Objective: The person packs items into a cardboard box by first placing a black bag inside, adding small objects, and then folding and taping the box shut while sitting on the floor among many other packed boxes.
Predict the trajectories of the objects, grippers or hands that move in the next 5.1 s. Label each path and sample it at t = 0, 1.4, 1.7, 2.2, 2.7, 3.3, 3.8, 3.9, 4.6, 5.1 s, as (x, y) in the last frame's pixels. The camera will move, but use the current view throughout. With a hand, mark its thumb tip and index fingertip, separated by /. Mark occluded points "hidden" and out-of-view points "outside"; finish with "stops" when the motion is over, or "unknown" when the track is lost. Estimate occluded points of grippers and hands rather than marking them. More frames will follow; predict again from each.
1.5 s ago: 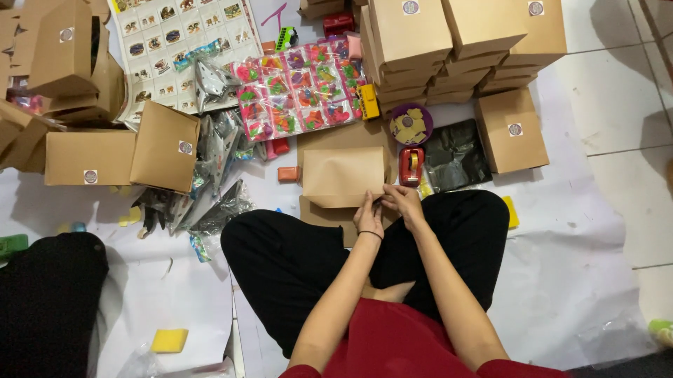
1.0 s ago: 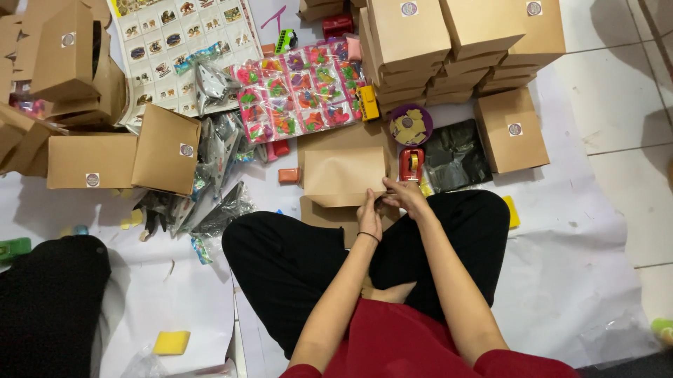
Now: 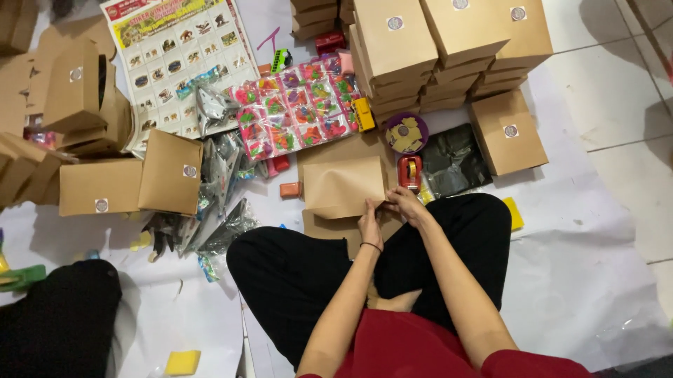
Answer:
left hand: (369, 197)/(377, 203) (361, 204)/(356, 213) (361, 205)/(359, 213) (356, 207)/(353, 215) (356, 209)/(354, 217) (354, 210)/(346, 214) (330, 207)/(330, 211) (319, 204)/(321, 208) (308, 201)/(309, 202) (331, 205)/(339, 176)
right hand: (386, 191)/(386, 192) (386, 187)/(383, 189) (386, 189)/(384, 189) (383, 191)/(380, 193) (382, 193)/(379, 195) (382, 195)/(382, 197) (352, 212)/(354, 184) (351, 211)/(354, 183) (344, 217)/(349, 180) (350, 214)/(355, 182)

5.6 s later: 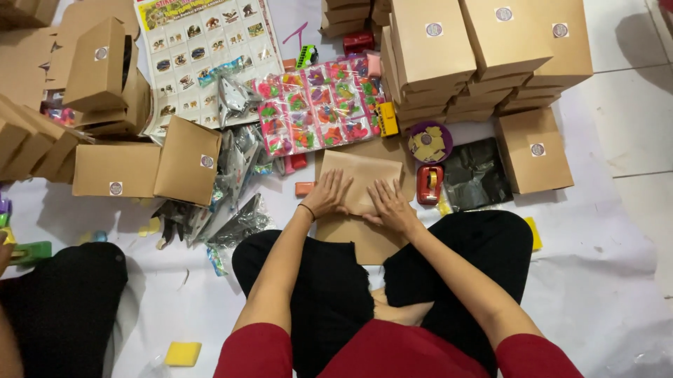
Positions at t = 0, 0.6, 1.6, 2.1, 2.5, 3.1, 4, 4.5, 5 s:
brown cardboard box: (360, 184) (367, 180) (392, 216) (380, 231) (375, 240) (376, 243) stops
left hand: (350, 213)/(354, 175) (348, 171)/(352, 150) (388, 181)/(381, 174) (358, 200)/(357, 197) (364, 209)/(358, 215) (367, 217)/(361, 223) (376, 217)/(371, 222) stops
right hand: (363, 216)/(367, 186) (379, 210)/(391, 190) (408, 208)/(419, 190) (389, 213)/(391, 199) (388, 214)/(391, 218) (389, 220)/(392, 225) (395, 221)/(396, 227) (395, 222)/(397, 229) (398, 217)/(401, 224)

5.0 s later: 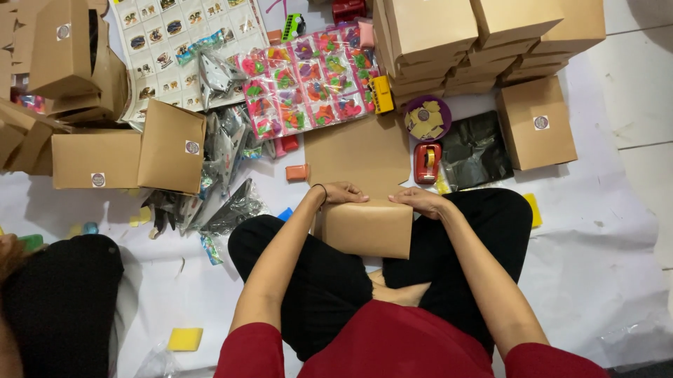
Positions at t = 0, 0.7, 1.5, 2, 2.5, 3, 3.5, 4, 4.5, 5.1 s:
brown cardboard box: (366, 229) (365, 226) (373, 224) (376, 227) (376, 228) (373, 227) (366, 217) (365, 204) (365, 204) (369, 201)
left hand: (366, 199)/(359, 204) (365, 197)/(360, 198) (350, 192)/(340, 190) (346, 198)/(344, 194) (348, 197)/(349, 194) (344, 193)/(339, 190) (331, 188)/(322, 188) (329, 188)/(323, 192) (326, 189)/(324, 195) (330, 195)/(330, 197)
right hand: (390, 197)/(393, 205) (383, 219)/(376, 202) (384, 213)/(381, 201) (357, 208)/(355, 189) (362, 204)/(358, 204) (387, 207)/(385, 210) (401, 201)/(403, 182) (404, 180)/(404, 171) (400, 181)/(400, 184) (410, 187)/(410, 189)

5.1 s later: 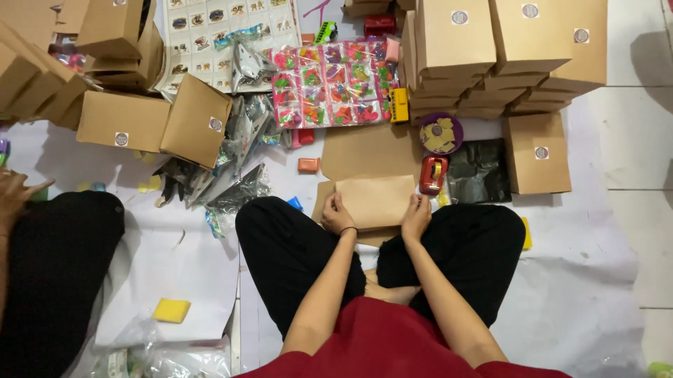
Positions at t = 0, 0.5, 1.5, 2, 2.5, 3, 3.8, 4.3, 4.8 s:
left hand: (337, 192)/(336, 195) (337, 197)/(325, 180) (420, 177)/(425, 170) (423, 176)/(424, 175) (434, 180)/(434, 170) (368, 183)/(356, 169) (344, 176)/(342, 187) stops
right hand: (414, 194)/(414, 196) (410, 197)/(418, 189) (431, 175)/(434, 178) (432, 183)/(437, 188) (428, 194)/(437, 195) (412, 177)/(426, 160) (398, 179)/(413, 168) stops

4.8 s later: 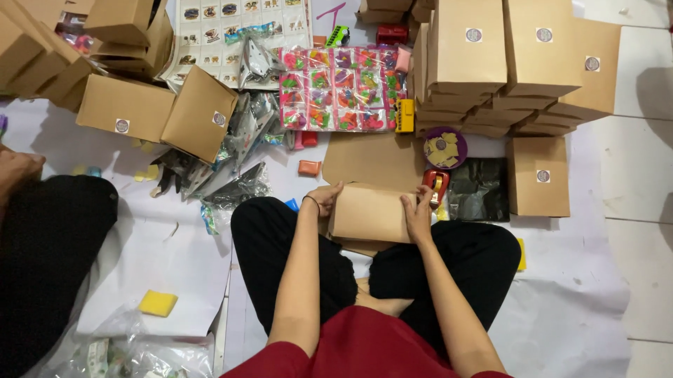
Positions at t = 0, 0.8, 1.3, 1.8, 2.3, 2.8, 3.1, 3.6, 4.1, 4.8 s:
left hand: (342, 183)/(339, 192) (346, 182)/(346, 186) (343, 180)/(336, 184) (350, 183)/(334, 195) (349, 178)/(337, 192) (350, 181)/(338, 191) (345, 169)/(341, 179) (346, 168)/(337, 177) (341, 191)/(334, 192) (356, 192)/(358, 183)

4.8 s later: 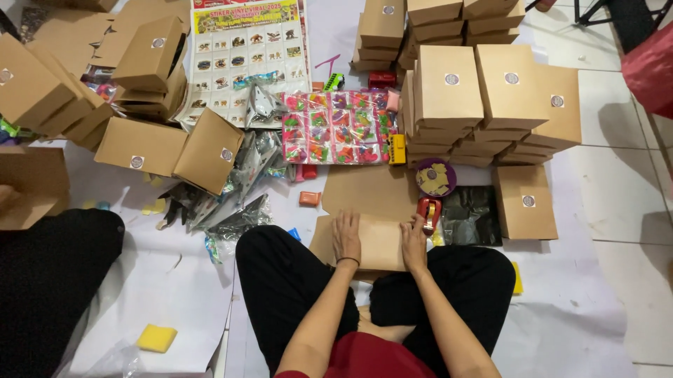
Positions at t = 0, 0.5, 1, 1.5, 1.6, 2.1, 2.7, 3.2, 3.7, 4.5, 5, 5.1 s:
brown cardboard box: (375, 243) (376, 246) (377, 246) (379, 258) (379, 259) (375, 261) (379, 263) stops
strip of clear tape: hidden hidden hidden hidden hidden (408, 231) (396, 237) (375, 242) (372, 247) stops
left hand: (356, 222)/(358, 214) (368, 219)/(360, 226) (357, 217)/(351, 222) (349, 230)/(350, 241) (349, 232)/(348, 240) (365, 239)/(360, 244) (364, 247)/(363, 248) (363, 246)/(362, 246) (363, 247)/(363, 245) stops
right hand: (401, 225)/(411, 216) (401, 225)/(412, 216) (403, 226)/(414, 218) (405, 227)/(414, 223) (404, 228)/(414, 223) (406, 233)/(420, 226) (386, 220)/(390, 218) (375, 236)/(374, 234) (377, 245)/(380, 219) stops

